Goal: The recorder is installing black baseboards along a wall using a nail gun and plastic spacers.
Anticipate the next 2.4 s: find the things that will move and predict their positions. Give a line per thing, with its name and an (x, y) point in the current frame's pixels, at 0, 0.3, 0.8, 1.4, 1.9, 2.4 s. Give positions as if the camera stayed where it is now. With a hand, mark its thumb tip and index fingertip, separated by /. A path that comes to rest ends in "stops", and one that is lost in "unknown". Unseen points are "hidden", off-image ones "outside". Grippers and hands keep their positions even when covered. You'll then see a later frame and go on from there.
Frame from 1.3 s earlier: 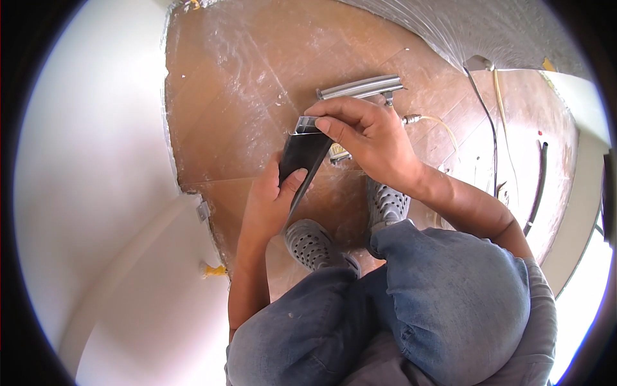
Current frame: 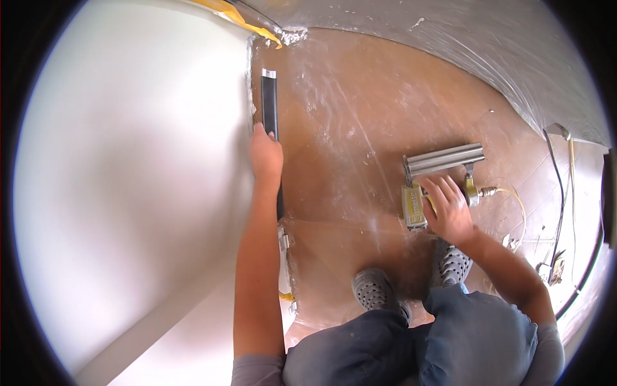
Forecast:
black baseboard piece: (273, 140) (252, 132) (250, 136) (252, 141) (253, 138) (249, 134)
yellow pneumatic nail gun: (439, 186) (439, 186) (439, 186) (438, 185) (347, 95) (284, 90)
left hand: (269, 133)/(263, 131) (249, 122)/(244, 114) (249, 125)/(245, 107) (256, 138)/(250, 126) (263, 138)/(251, 128) (272, 139)/(250, 125)
right hand: (428, 198)/(423, 176) (436, 215)/(427, 182) (440, 216)/(434, 178) (441, 214)/(430, 176) (343, 82)/(339, 90) (283, 76)/(281, 83)

